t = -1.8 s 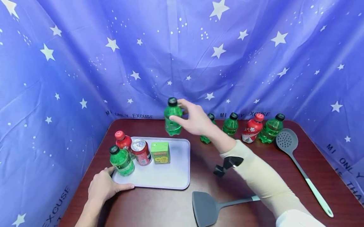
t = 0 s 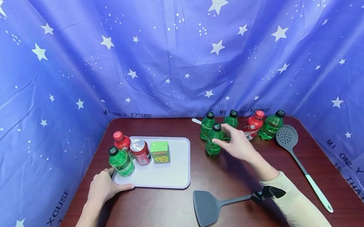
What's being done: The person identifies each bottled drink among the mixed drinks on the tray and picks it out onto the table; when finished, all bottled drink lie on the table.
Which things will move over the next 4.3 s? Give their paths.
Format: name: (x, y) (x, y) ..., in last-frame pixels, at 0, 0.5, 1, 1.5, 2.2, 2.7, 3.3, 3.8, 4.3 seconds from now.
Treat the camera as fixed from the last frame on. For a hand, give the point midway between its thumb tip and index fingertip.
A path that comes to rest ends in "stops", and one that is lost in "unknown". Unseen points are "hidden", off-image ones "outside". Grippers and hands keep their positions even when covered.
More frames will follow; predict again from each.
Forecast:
right hand: (218, 134) (214, 136) (213, 136) (211, 125) (165, 122) (134, 124) (127, 129) (122, 137) (120, 141)

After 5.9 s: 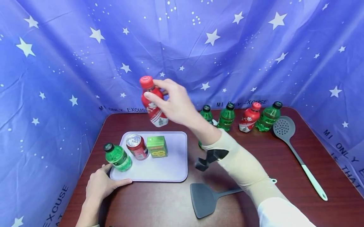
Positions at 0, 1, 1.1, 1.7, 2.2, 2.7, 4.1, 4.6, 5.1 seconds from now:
red drink bottle with red cap: (154, 103) (225, 101) (229, 103) (243, 118) (238, 127) (232, 134) stops
right hand: (149, 89) (227, 87) (231, 90) (249, 107) (245, 117) (239, 125) (237, 129) (233, 122) (217, 104)

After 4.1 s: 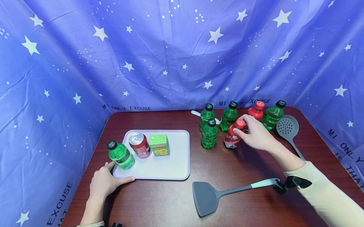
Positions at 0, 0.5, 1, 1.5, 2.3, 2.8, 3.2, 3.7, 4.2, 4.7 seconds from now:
right hand: (239, 128) (235, 121) (220, 103) (168, 106) (112, 132) (116, 140) (115, 144) (107, 152) (113, 152) (117, 161)

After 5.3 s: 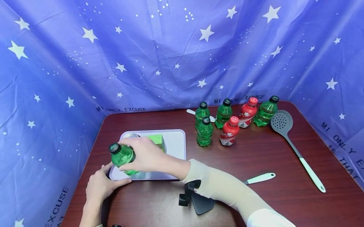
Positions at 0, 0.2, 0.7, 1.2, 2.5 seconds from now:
green soda bottle with black cap: (124, 158) (135, 153) (168, 146) (203, 144) (263, 135)
right hand: (119, 159) (130, 154) (166, 145) (204, 142) (271, 132)

